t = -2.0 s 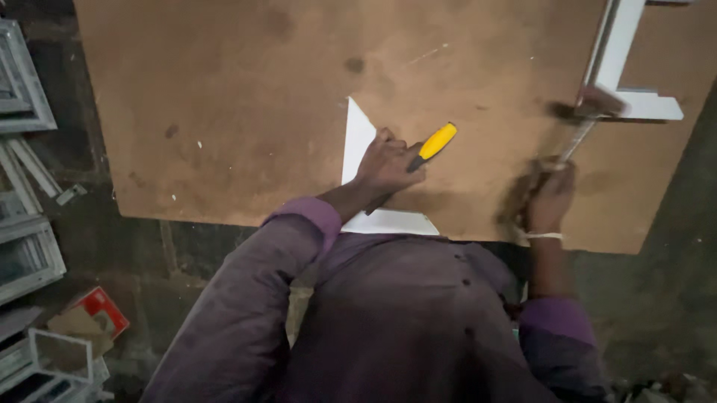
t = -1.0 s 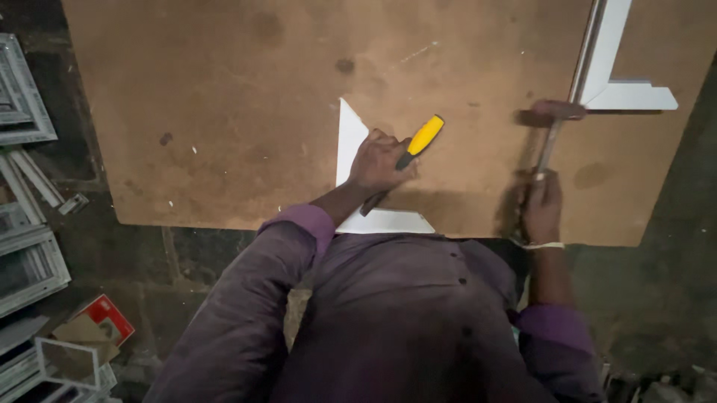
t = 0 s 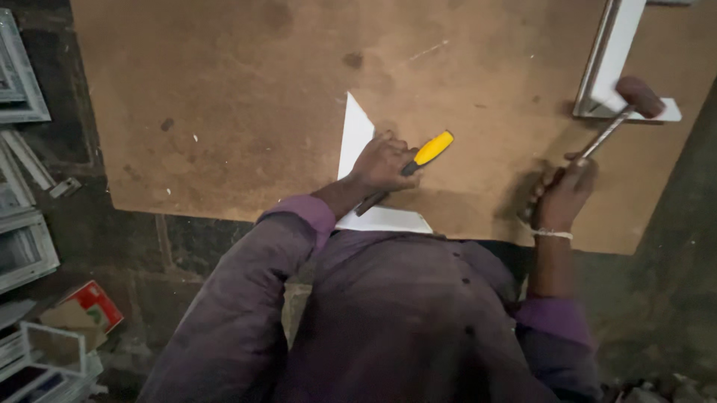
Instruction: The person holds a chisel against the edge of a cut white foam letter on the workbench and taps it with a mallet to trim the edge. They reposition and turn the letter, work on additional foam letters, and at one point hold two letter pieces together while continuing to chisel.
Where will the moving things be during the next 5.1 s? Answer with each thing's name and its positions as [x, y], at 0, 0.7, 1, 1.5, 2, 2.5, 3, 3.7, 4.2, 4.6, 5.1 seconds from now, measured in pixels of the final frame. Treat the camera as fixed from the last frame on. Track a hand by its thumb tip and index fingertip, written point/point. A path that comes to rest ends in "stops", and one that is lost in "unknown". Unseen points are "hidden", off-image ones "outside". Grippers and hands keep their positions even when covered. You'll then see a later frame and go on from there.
yellow-handled chisel: [413, 166] [408, 144] [409, 145] [409, 148] [410, 159] [409, 152] [416, 156] [424, 162] [424, 170] [407, 167] [388, 124]
red-headed mallet: [597, 143] [515, 185] [532, 175] [530, 168] [532, 140] [509, 149] [531, 148] [522, 147] [507, 153] [536, 146] [533, 148]
white L-shaped frame piece: [371, 218] [372, 212] [372, 213] [372, 213] [371, 213] [373, 213] [377, 211] [378, 212] [375, 215] [369, 220] [362, 198]
left hand: [421, 175]/[414, 161] [411, 154]/[412, 135] [414, 156]/[413, 134] [414, 157]/[414, 135] [413, 171]/[412, 149] [412, 162]/[414, 137] [420, 161]/[426, 136] [427, 169]/[436, 139] [424, 186]/[437, 154] [413, 177]/[414, 157] [399, 120]/[388, 99]
right hand: [579, 163]/[563, 164] [513, 203]/[502, 203] [527, 193]/[512, 197] [525, 186]/[510, 190] [522, 164]/[512, 167] [504, 171]/[495, 174] [525, 170]/[513, 173] [523, 171]/[519, 170] [515, 176]/[510, 175] [532, 172]/[521, 174] [526, 174]/[517, 177]

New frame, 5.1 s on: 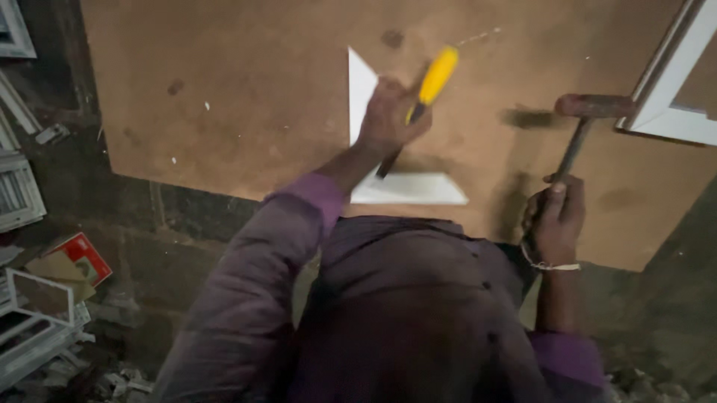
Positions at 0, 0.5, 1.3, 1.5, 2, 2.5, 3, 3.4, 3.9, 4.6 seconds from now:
yellow-handled chisel: [419, 110] [391, 123] [395, 128] [395, 127] [395, 125] [403, 130] [409, 138] [413, 140] [410, 141] [408, 145]
red-headed mallet: [571, 154] [591, 179] [556, 160] [538, 161] [528, 129] [456, 77] [503, 81] [505, 87] [555, 65] [486, 121]
white L-shaped frame piece: [381, 187] [393, 201] [394, 199] [394, 198] [389, 195] [392, 194] [392, 202] stops
left hand: [430, 107]/[423, 83] [405, 119]/[392, 104] [409, 126]/[395, 108] [406, 125]/[392, 108] [407, 126]/[399, 108] [414, 132]/[408, 108] [419, 142]/[413, 106] [420, 149]/[409, 134] [417, 145]/[414, 102] [413, 149]/[412, 117]
right hand: [559, 182]/[546, 182] [574, 208]/[561, 205] [546, 190]/[534, 189] [531, 193]/[521, 192] [528, 159]/[520, 154] [471, 89]/[468, 75] [516, 106]/[523, 89] [519, 118]/[519, 117] [554, 98]/[551, 101] [503, 140]/[503, 136]

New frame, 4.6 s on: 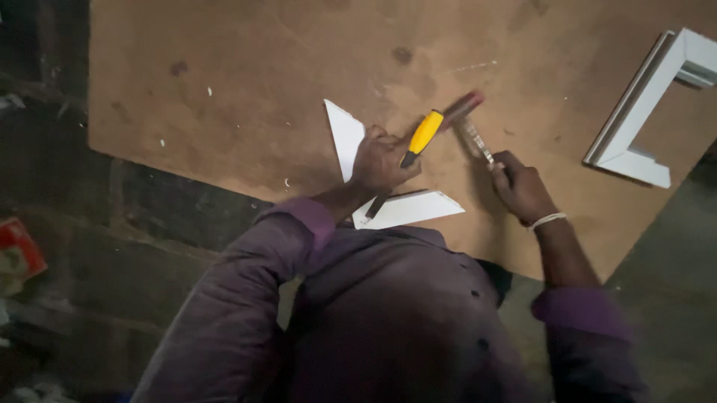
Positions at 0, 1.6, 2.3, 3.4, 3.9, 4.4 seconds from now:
yellow-handled chisel: [409, 160] [388, 152] [399, 151] [403, 166] [389, 144] [385, 149]
red-headed mallet: [479, 147] [499, 148] [544, 84] [466, 139] [529, 127] [505, 161]
left hand: [413, 163]/[416, 134] [404, 158]/[395, 141] [405, 157]/[400, 138] [406, 173]/[399, 162] [401, 145]/[387, 139] [398, 146]/[386, 137]
right hand: [493, 165]/[493, 162] [494, 159]/[495, 149] [529, 109]/[521, 114] [494, 150]/[489, 144] [523, 152]/[516, 157] [499, 186]/[493, 189]

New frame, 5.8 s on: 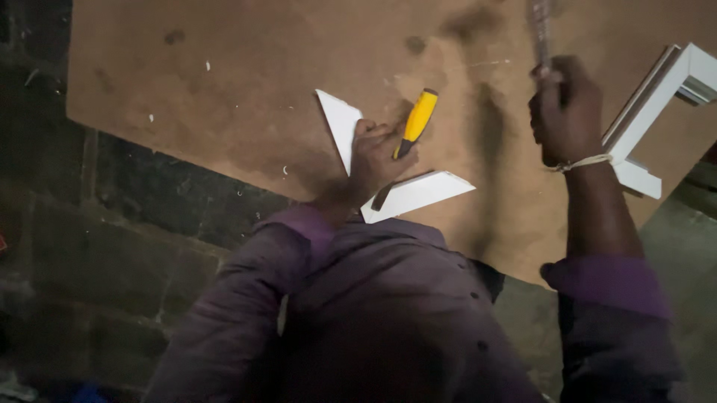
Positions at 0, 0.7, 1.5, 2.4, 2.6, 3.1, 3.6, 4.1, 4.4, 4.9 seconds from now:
yellow-handled chisel: [406, 147] [412, 159] [416, 160] [415, 160] [417, 158] [413, 139] [417, 140] [413, 150] [415, 148] [409, 156]
red-headed mallet: [544, 50] [503, 91] [483, 133] [540, 119] [592, 122] [519, 188] [519, 114] [473, 140] [547, 98] [486, 130]
left hand: [416, 152]/[410, 137] [422, 163]/[419, 140] [423, 165]/[414, 156] [425, 163]/[420, 148] [426, 158]/[420, 147] [425, 141]/[419, 128] [427, 142]/[423, 124] [426, 148]/[423, 133] [423, 148]/[429, 116] [416, 158]/[414, 141]
right hand: [541, 82]/[539, 83] [523, 122]/[518, 113] [497, 154]/[496, 149] [534, 146]/[529, 151] [580, 138]/[560, 145] [512, 204]/[497, 207] [517, 143]/[513, 144] [499, 158]/[494, 154] [526, 124]/[524, 125] [510, 149]/[508, 149]

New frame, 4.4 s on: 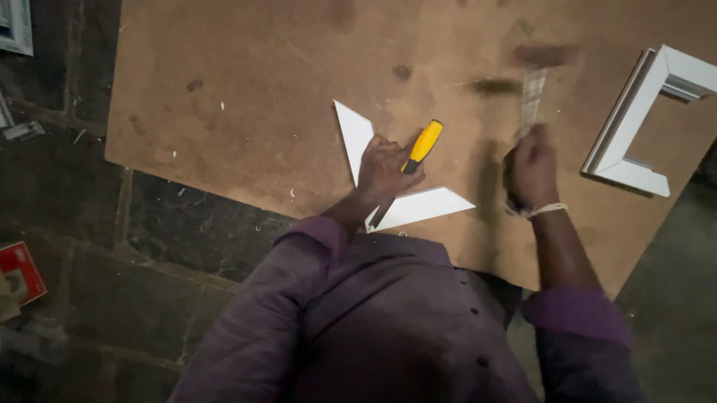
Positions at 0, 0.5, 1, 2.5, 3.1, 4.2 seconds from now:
red-headed mallet: [531, 112] [479, 148] [513, 145] [476, 166] [479, 169] [472, 161]
left hand: [419, 168]/[420, 138] [414, 178]/[410, 163] [414, 168]/[415, 150] [407, 184]/[411, 133] [413, 192]/[420, 147] [412, 197]/[428, 160]
right hand: [514, 137]/[513, 139] [504, 163]/[504, 163] [511, 152]/[496, 157] [470, 171]/[461, 172] [467, 182]/[462, 185] [488, 177]/[487, 168]

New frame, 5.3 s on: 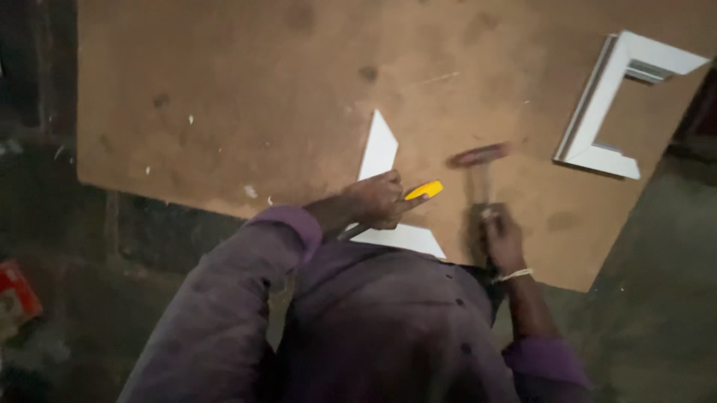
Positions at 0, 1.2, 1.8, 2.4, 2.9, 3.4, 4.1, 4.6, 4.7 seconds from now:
yellow-handled chisel: [400, 205] [345, 188] [382, 154] [376, 124] [302, 114] [317, 155] [343, 124] [330, 153] [324, 153]
red-headed mallet: [485, 196] [524, 186] stops
white L-shaped frame piece: [379, 233] [366, 214] [396, 229] [398, 191] [457, 92] outside stops
white C-shaped frame piece: [598, 102] [598, 102] [598, 102] [598, 102] [598, 102] [592, 99] [473, 153] [400, 157] [397, 152]
left hand: [395, 215]/[426, 196] [342, 210]/[333, 190] [382, 182]/[391, 149] [389, 157]/[380, 145] [316, 128]/[295, 113] [321, 164]/[309, 155] [364, 143]/[369, 113] [326, 165]/[326, 134] [323, 162]/[319, 140]
right hand: [488, 212]/[486, 214] [400, 227]/[402, 196] [423, 212]/[412, 200] [411, 215]/[421, 189] [460, 121]/[465, 109] [558, 142]/[594, 128] [563, 185]/[520, 162] [445, 163]/[463, 146] [470, 163]/[490, 150]

